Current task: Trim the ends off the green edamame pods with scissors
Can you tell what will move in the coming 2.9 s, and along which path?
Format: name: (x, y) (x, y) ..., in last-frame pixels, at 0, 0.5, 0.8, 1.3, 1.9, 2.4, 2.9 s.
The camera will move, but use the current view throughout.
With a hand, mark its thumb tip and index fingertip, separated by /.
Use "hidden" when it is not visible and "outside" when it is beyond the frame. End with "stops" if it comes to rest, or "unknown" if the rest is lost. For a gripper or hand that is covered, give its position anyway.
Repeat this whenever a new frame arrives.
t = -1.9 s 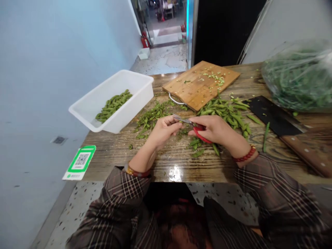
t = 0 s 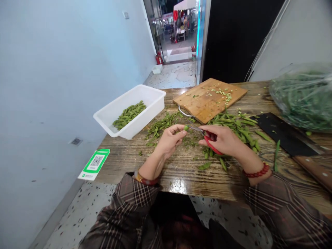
red-handled scissors: (206, 136) (202, 138) (202, 139) (201, 136) (204, 134) (214, 123) (213, 123)
green edamame pod: (204, 166) (204, 166) (204, 166) (204, 166) (204, 166) (207, 163) (202, 152)
left hand: (189, 132)/(186, 130) (194, 134)/(190, 135) (193, 135)/(188, 136) (187, 130)/(182, 129) (186, 128)/(183, 128) (207, 166)/(206, 164) (206, 154)/(206, 152)
right hand: (199, 142)/(198, 130) (195, 144)/(194, 135) (196, 145)/(196, 140) (195, 144)/(195, 133) (198, 139)/(200, 134) (207, 127)/(208, 121) (206, 128)/(207, 121)

